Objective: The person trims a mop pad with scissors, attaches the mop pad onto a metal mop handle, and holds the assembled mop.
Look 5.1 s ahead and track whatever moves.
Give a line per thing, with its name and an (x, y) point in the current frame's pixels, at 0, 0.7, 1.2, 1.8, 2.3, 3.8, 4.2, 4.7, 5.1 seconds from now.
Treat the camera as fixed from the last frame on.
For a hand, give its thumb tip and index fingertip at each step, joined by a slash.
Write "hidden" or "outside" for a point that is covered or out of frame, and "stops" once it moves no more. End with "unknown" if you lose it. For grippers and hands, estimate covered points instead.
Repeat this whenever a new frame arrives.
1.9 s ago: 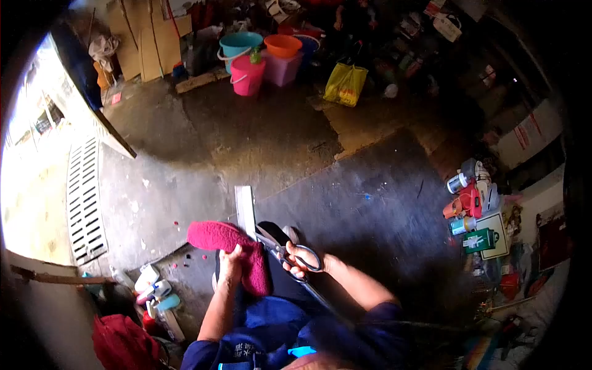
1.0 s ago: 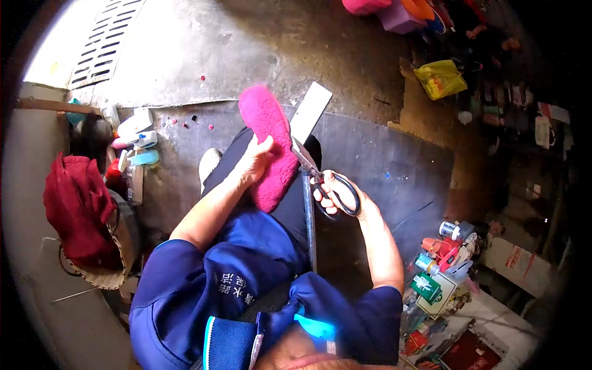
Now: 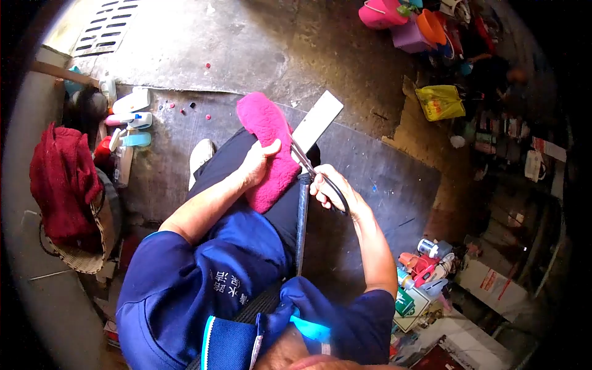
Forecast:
pink fluffy mop pad: (278, 153) (278, 151) (276, 154) (280, 167) (275, 163) (272, 155) stops
large black-handled scissors: (318, 177) (319, 181) (355, 175) (313, 172) (311, 178) (294, 188) (294, 186) (308, 187) (312, 191)
left hand: (279, 140)/(286, 135) (281, 140)/(287, 134) (278, 136)/(284, 133) (294, 149)/(283, 143) (279, 149)/(273, 152) (276, 151)/(275, 152) (276, 150)/(275, 150) (276, 149)/(274, 153) (265, 148)/(264, 152)
right hand: (317, 174)/(314, 176) (324, 169)/(317, 183) (374, 166)/(347, 164) (303, 185)/(317, 173) (305, 189)/(317, 182) (281, 195)/(304, 190) (280, 193)/(301, 189) (301, 182)/(302, 188) (306, 187)/(309, 195)

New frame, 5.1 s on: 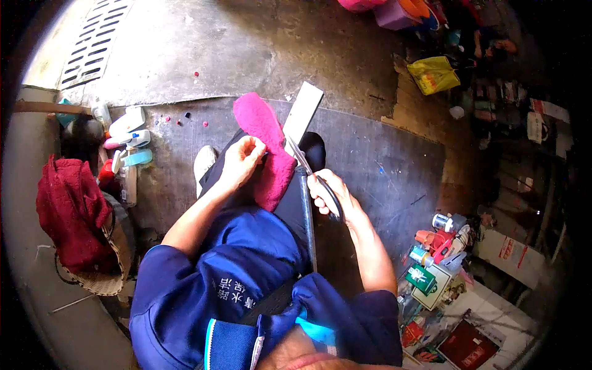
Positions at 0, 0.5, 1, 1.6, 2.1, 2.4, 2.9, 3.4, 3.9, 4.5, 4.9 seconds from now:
pink fluffy mop pad: (274, 151) (272, 151) (273, 155) (274, 155) (275, 158) (275, 160) (273, 161) (271, 159) (277, 157) (292, 143) (289, 139)
large black-handled scissors: (315, 180) (311, 176) (315, 178) (314, 177) (316, 186) (320, 190) (320, 183) (310, 178) (316, 180) (327, 170) (320, 165)
metal mop handle with flat head: (302, 165) (300, 164) (296, 167) (295, 164) (293, 162) (291, 162) (290, 160) (290, 160) (300, 164) (320, 152) (315, 150)
left hand: (264, 146)/(263, 149) (277, 149)/(271, 145) (271, 142)/(269, 150) (283, 141)/(271, 147) (277, 142)/(268, 144) (273, 150)/(262, 145) (272, 150)/(262, 150) (270, 147)/(259, 152) (279, 146)/(268, 151) (285, 148)/(271, 157) (296, 120)/(300, 119)
right hand: (309, 177)/(313, 185) (309, 157)/(303, 180) (326, 155)/(306, 181) (329, 150)/(301, 179) (326, 171)/(307, 190) (328, 177)/(306, 189) (328, 171)/(304, 188) (304, 172)/(304, 189) (319, 162)/(303, 184) (336, 165)/(317, 169) (341, 162)/(309, 163)

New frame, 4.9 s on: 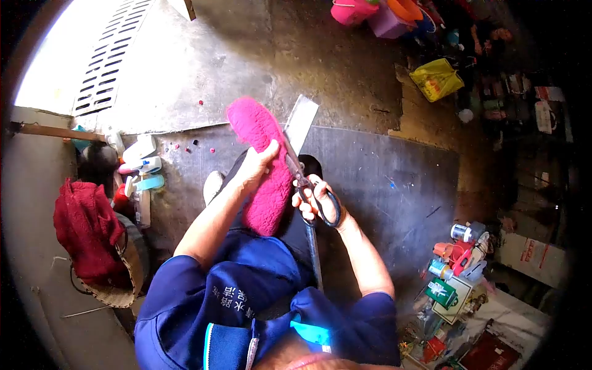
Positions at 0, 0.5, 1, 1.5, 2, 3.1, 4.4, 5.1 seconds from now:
pink fluffy mop pad: (275, 164) (280, 168) (280, 166) (282, 171) (288, 176) (291, 177) (295, 188) (290, 185)
large black-handled scissors: (306, 187) (315, 188) (318, 193) (316, 201) (325, 203) (328, 210) (335, 195) (330, 208)
metal mop handle with flat head: (301, 172) (307, 179) (308, 185) (308, 193) (312, 197) (315, 201) (318, 195) (315, 196)
left hand: (278, 144)/(286, 143) (281, 147)/(285, 143) (284, 151)/(289, 151) (284, 156)/(289, 161) (292, 166)/(296, 169) (299, 171)/(299, 168) (302, 172)/(296, 168) (296, 171)/(293, 170)
right hand: (325, 182)/(297, 185) (344, 175)/(302, 183) (344, 185)/(313, 194) (325, 197)/(310, 203) (323, 204)/(319, 205) (325, 216)/(321, 211) (336, 177)/(324, 197) (331, 202)/(323, 214)

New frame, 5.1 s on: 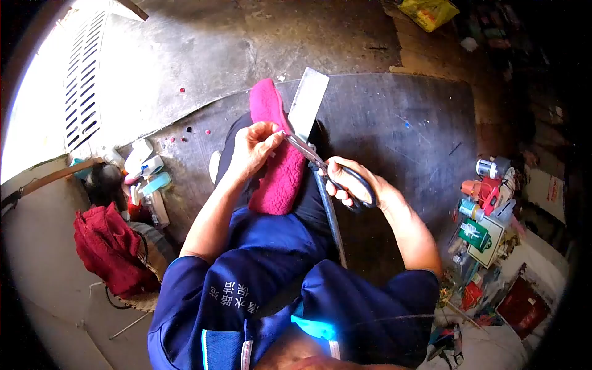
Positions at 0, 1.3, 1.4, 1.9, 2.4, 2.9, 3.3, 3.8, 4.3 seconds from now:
pink fluffy mop pad: (281, 152) (284, 152) (285, 153) (283, 151) (279, 150) (280, 143) (284, 145) (290, 142) (294, 156)
large black-handled scissors: (329, 170) (323, 180) (320, 178) (314, 177) (312, 180) (313, 183) (317, 186) (319, 190) (325, 191)
metal mop handle with flat head: (312, 157) (312, 158) (313, 159) (315, 159) (314, 162) (315, 164) (318, 168) (324, 167) (324, 164)
left hand: (283, 135)/(281, 134) (282, 140)/(276, 138) (285, 140)/(278, 137) (284, 142)/(278, 138) (282, 144)/(279, 141) (283, 146)/(280, 141) (286, 150)/(283, 143) (296, 147)/(292, 137) (293, 141)/(290, 137)
right hand: (328, 164)/(324, 178) (318, 188)/(319, 180) (314, 185)/(317, 176) (304, 181)/(311, 173) (301, 179)/(309, 183) (306, 185)/(306, 194) (308, 186)/(310, 193) (307, 191)/(318, 197) (317, 185)/(317, 197)

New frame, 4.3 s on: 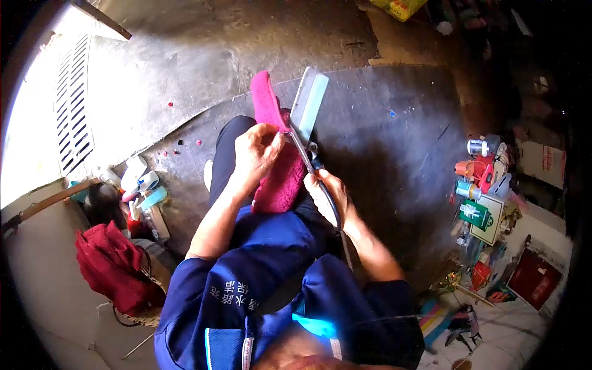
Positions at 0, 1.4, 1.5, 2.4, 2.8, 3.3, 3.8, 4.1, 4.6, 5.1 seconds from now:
pink fluffy mop pad: (283, 150) (297, 157) (297, 158) (296, 159) (294, 158) (295, 159) (295, 157) (299, 157) stops
large black-handled scissors: (316, 179) (324, 183) (322, 182) (325, 187) (315, 181) (324, 177) (321, 177) (321, 174) (330, 172) (329, 170)
left hand: (280, 135)/(277, 133) (294, 138)/(292, 137) (293, 139)/(290, 137) (287, 136)/(284, 137) (286, 136)/(283, 137) (288, 137)/(284, 137) (288, 136)/(284, 137) (292, 136)/(289, 136) (288, 135)/(283, 135) (293, 137)/(291, 135)
right hand: (308, 174)/(310, 186) (315, 178)/(316, 175) (316, 179)/(313, 175) (318, 189)/(316, 185) (308, 183)/(311, 173) (317, 180)/(315, 178) (316, 181)/(315, 176) (315, 178)/(319, 174) (328, 174)/(320, 173) (323, 173)/(326, 172)

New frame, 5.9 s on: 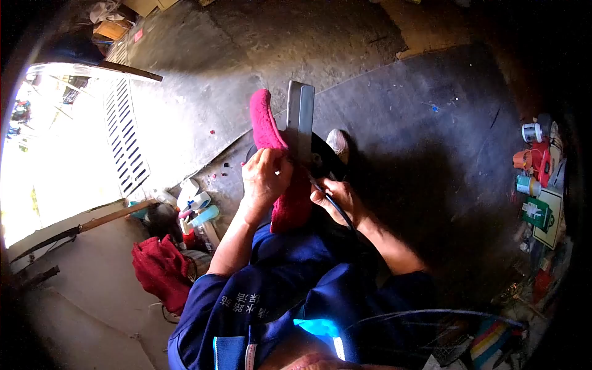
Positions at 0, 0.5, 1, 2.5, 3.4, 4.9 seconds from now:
pink fluffy mop pad: (289, 166) (292, 171) (297, 171) (287, 200) (293, 192) (269, 173)
large black-handled scissors: (323, 192) (324, 192) (335, 193) (358, 184) (357, 194) (313, 183)
metal mop handle with flat head: (313, 164) (314, 166) (316, 166) (313, 183) (325, 183) (304, 179)
left hand: (282, 159)/(281, 156) (283, 155)/(279, 155) (287, 156)/(283, 155) (267, 200)/(286, 198) (284, 188)/(286, 184) (255, 179)/(279, 149)
right hand: (309, 196)/(314, 191) (318, 201)/(318, 195) (320, 190)/(318, 189) (341, 196)/(359, 175) (346, 203)/(358, 189) (303, 188)/(313, 191)

